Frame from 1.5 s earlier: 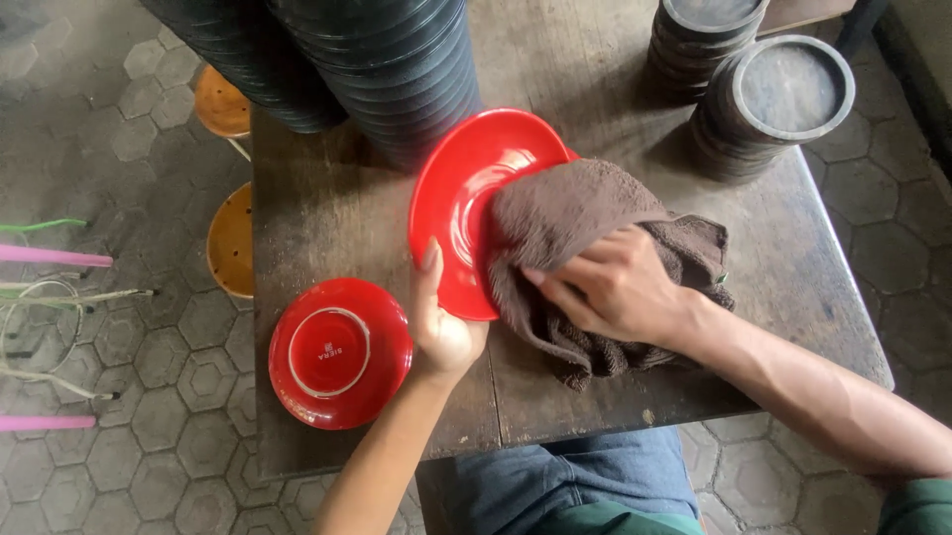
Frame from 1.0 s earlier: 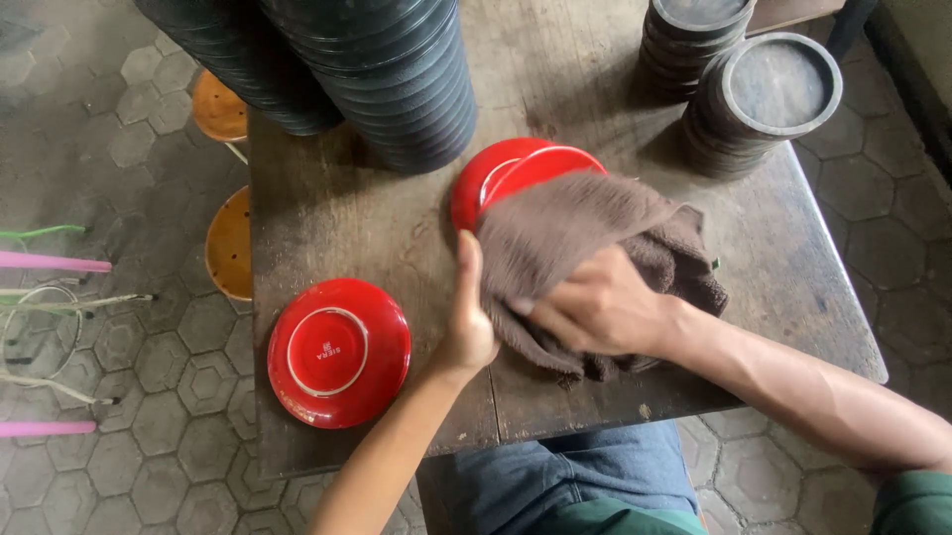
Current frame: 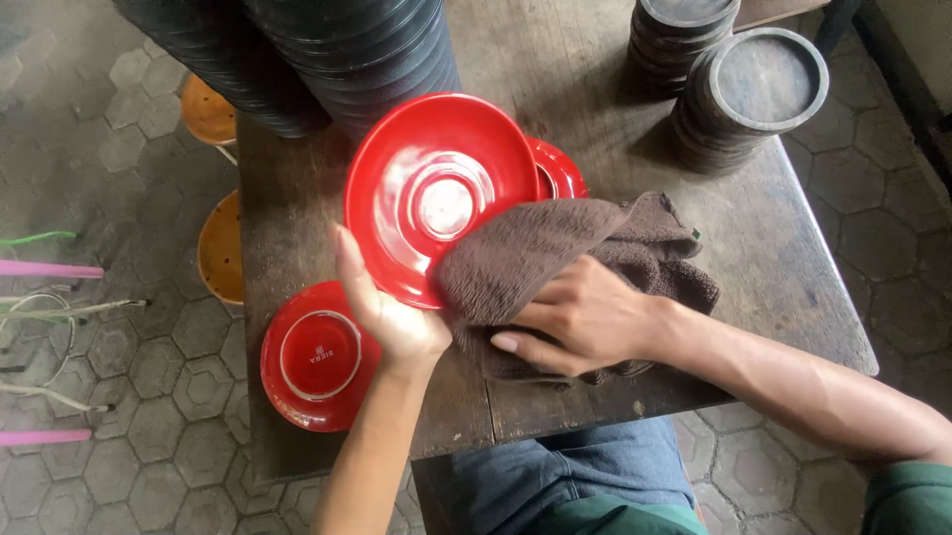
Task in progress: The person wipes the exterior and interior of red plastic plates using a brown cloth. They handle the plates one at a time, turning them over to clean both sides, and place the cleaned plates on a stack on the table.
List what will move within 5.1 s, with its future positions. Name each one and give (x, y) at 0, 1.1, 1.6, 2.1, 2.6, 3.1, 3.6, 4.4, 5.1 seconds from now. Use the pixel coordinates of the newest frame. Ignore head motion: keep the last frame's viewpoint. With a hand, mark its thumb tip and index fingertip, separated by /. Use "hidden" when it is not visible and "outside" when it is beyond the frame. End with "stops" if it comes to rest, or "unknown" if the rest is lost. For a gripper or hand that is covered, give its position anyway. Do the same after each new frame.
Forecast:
red plate: (442, 199) (396, 194) (396, 198) (317, 259) (330, 335) (337, 360) (342, 359) (329, 356) (329, 356)
brown cloth: (577, 282) (579, 277) (593, 271) (593, 271) (593, 271) (593, 271) (593, 271) (598, 255) (622, 274)
left hand: (335, 221)/(367, 178) (293, 235)/(302, 176) (295, 257)/(305, 195) (156, 354)/(221, 256) (271, 430)/(260, 380) (314, 428)/(305, 407) (321, 442)/(317, 398) (521, 221)/(496, 175) (529, 191)/(520, 159)
right hand: (501, 343)/(520, 335) (510, 308)/(515, 298) (551, 233)/(596, 255) (391, 243)/(370, 213) (356, 279)/(336, 265) (371, 331)/(340, 314) (390, 314)/(355, 311) (576, 215)/(577, 166) (606, 207)/(618, 209)

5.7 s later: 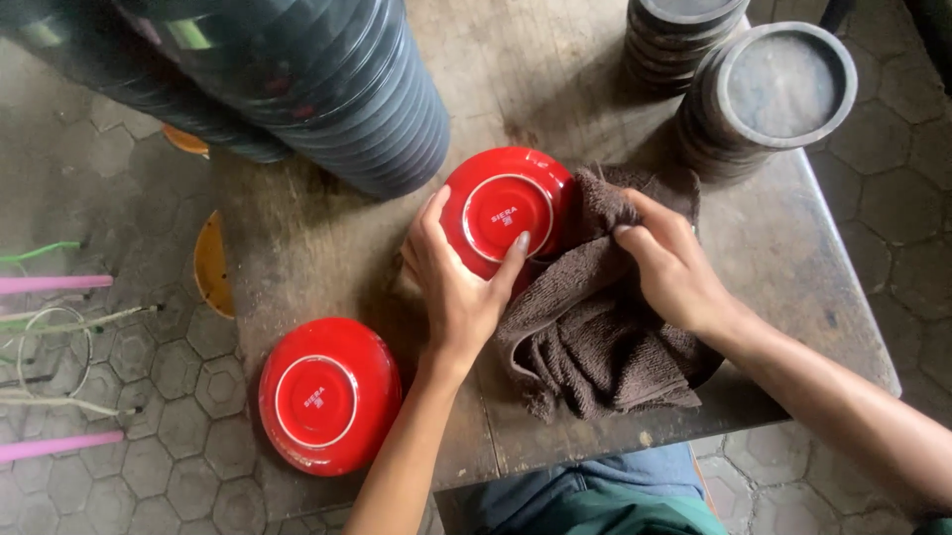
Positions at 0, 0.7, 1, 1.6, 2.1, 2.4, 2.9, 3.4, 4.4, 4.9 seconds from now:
red plate: (507, 213) (510, 225) (520, 226) (501, 251) (471, 245) (478, 255) (496, 280) (471, 260) (497, 262) (510, 259)
brown cloth: (607, 297) (603, 300) (610, 304) (572, 263) (576, 272) (579, 280) (574, 281) (565, 280) (572, 291) (582, 299)
left hand: (528, 240)/(443, 189) (528, 255)/(488, 204) (534, 276)/(513, 236) (498, 309)/(492, 301) (495, 295)/(483, 302) (500, 304)/(487, 305) (516, 314)/(499, 344) (488, 297)/(476, 313) (505, 303)/(499, 297) (528, 316)/(513, 315)
right hand: (611, 228)/(587, 212) (639, 213)/(608, 195) (664, 247)/(639, 202) (521, 349)/(506, 276) (522, 332)/(521, 251) (540, 325)/(518, 227) (544, 349)/(518, 266) (516, 340)/(494, 259) (549, 311)/(516, 212) (594, 222)/(571, 169)

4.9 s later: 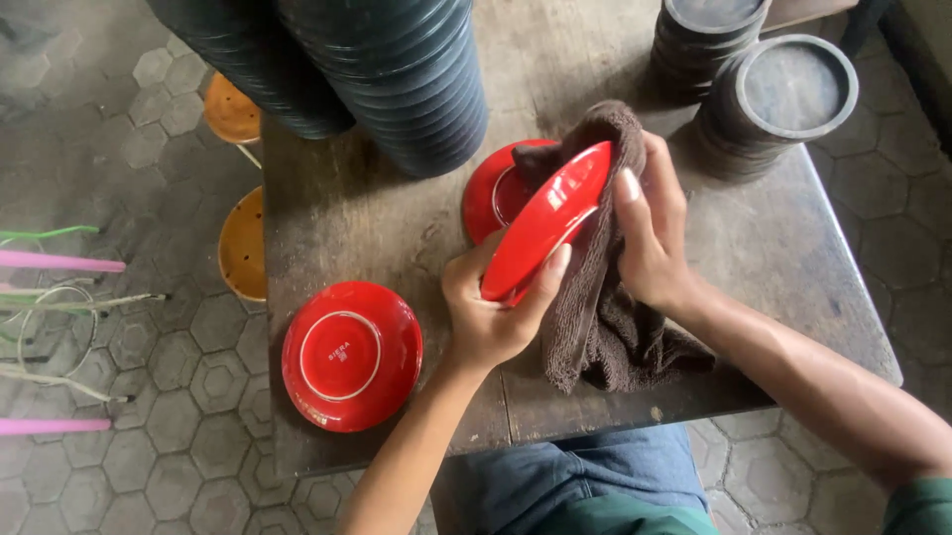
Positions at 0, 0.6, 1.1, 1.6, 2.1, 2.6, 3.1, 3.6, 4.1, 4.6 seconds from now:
red plate: (547, 221) (552, 249) (560, 266) (572, 243) (554, 250) (549, 227) (549, 266) (545, 248) (520, 225) (534, 251)
brown cloth: (610, 265) (599, 265) (606, 265) (622, 276) (615, 278) (628, 273) (599, 282) (604, 260) (607, 257) (606, 267)
left hand: (570, 254)/(556, 254) (579, 273)/(551, 295) (585, 290)/(556, 298) (588, 286)/(573, 271) (579, 275)/(556, 292) (551, 255)/(534, 261) (580, 280)/(557, 269) (566, 269)/(551, 248) (514, 236)/(500, 222) (540, 249)/(517, 279)
right hand: (632, 181)/(612, 137) (586, 261)/(582, 224) (582, 271)/(550, 234) (641, 182)/(623, 191) (638, 214)/(593, 176) (660, 163)/(627, 129) (598, 242)/(569, 191) (613, 233)/(590, 164) (603, 218)/(586, 155) (594, 218)/(569, 166)

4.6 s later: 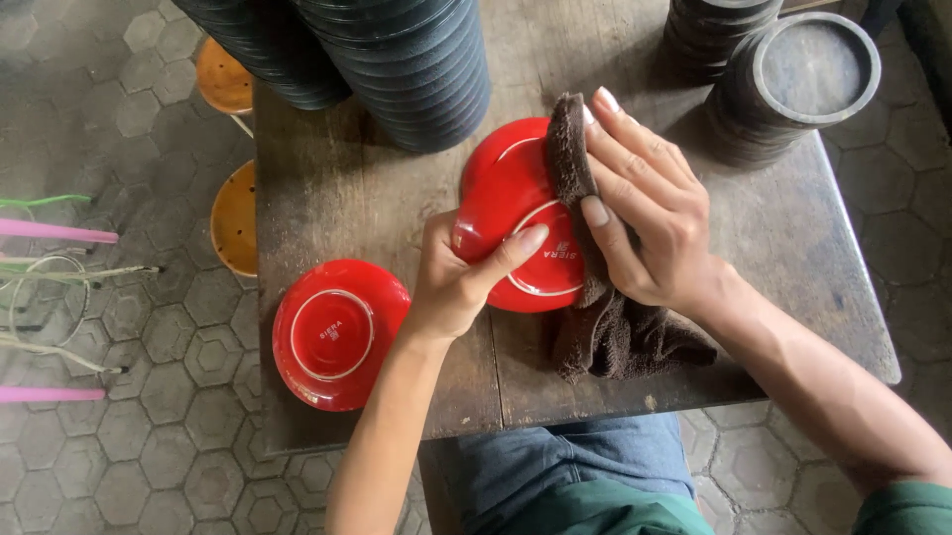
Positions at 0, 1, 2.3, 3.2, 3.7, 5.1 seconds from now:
red plate: (533, 233) (449, 153) (506, 197) (468, 165) (523, 196) (451, 159)
brown cloth: (607, 253) (604, 237) (612, 234) (589, 228) (611, 227) (584, 224)
left hand: (539, 232)/(514, 263) (408, 183)/(422, 134) (483, 199)/(472, 184) (382, 203)/(430, 143) (441, 200)/(504, 162) (339, 202)/(385, 136)
right hand: (597, 200)/(573, 143) (550, 231)/(527, 199) (589, 205)/(576, 150) (506, 298)/(495, 218) (533, 281)/(541, 167) (519, 273)/(490, 227)

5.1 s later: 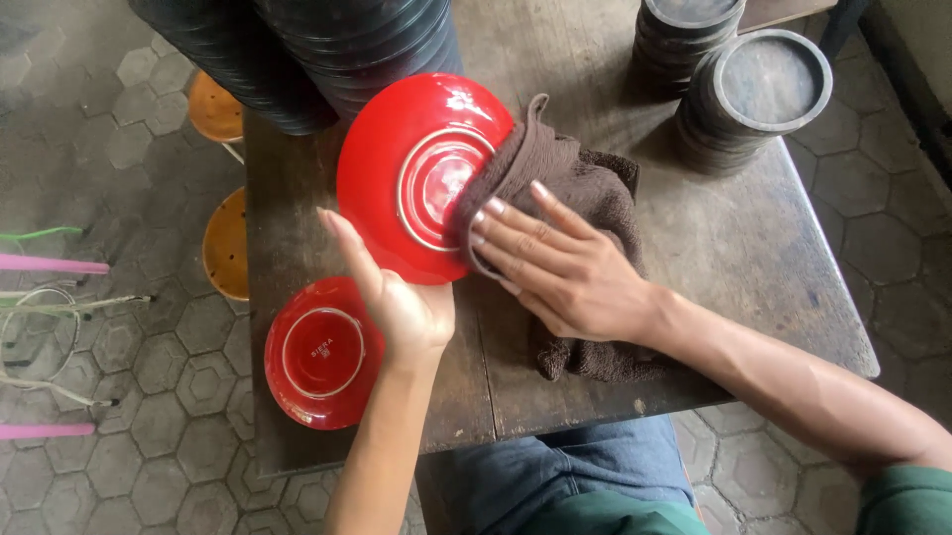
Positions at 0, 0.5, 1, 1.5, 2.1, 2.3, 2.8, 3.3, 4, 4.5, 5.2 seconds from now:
red plate: (431, 178) (503, 209) (418, 178) (508, 212) (417, 179) (463, 188) (523, 233) (513, 209) (507, 193) (456, 194) (461, 163)
brown cloth: (562, 235) (576, 250) (584, 266) (583, 272) (566, 260) (561, 265) (616, 280) (621, 317) (621, 317) (608, 272) (576, 258)
left hand: (324, 223)/(368, 159) (414, 213)/(469, 187) (314, 208)/(356, 158) (414, 213)/(471, 194) (303, 231)/(345, 164) (356, 228)/(417, 191) (537, 263)/(525, 279) (542, 238)/(571, 221) (409, 192)/(452, 159) (347, 232)/(394, 165) (352, 218)/(387, 153)
right hand: (502, 284)/(472, 241) (518, 272)/(491, 226) (510, 274)/(487, 221) (508, 296)/(477, 251) (489, 321)/(451, 281) (493, 328)/(447, 294) (602, 194)/(577, 141) (551, 192)/(541, 199) (571, 175)/(549, 167) (615, 219)/(587, 149) (504, 229)/(466, 182)

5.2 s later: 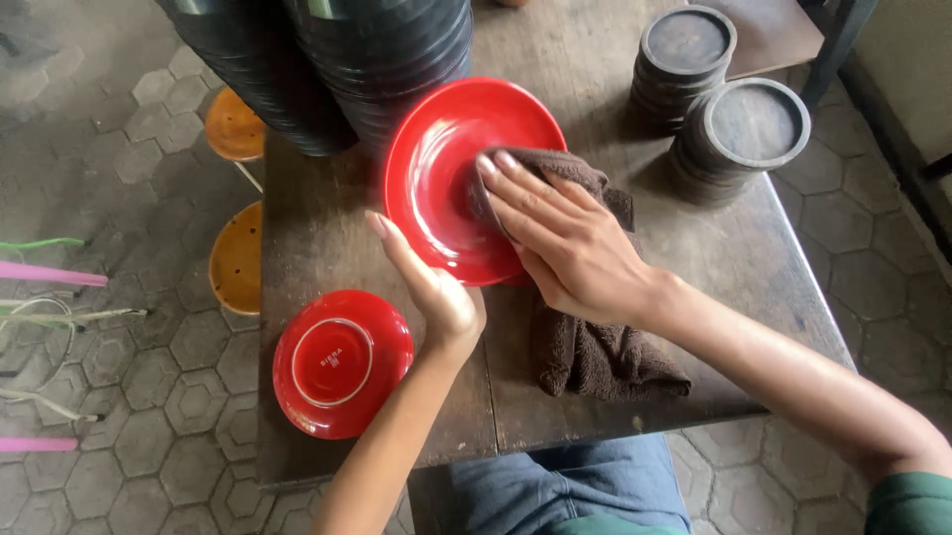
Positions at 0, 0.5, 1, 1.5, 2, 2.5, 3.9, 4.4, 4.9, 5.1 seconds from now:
red plate: (476, 181) (490, 196) (520, 214) (535, 211) (513, 202) (466, 186) (445, 181) (455, 193) (446, 191) (479, 205)
left hand: (375, 227)/(407, 169) (388, 225)/(417, 184) (428, 228)/(488, 190) (439, 231)/(494, 195) (424, 220)/(475, 176) (370, 214)/(413, 171) (323, 214)/(369, 168) (357, 236)/(360, 198) (352, 241)/(352, 212) (388, 245)/(397, 211)
right hand: (514, 241)/(482, 198) (494, 286)/(471, 246) (504, 280)/(485, 238) (495, 298)/(476, 257) (489, 300)/(465, 259) (488, 298)/(464, 256) (495, 297)/(462, 260) (498, 295)/(467, 259) (524, 232)/(510, 173) (528, 227)/(515, 171)

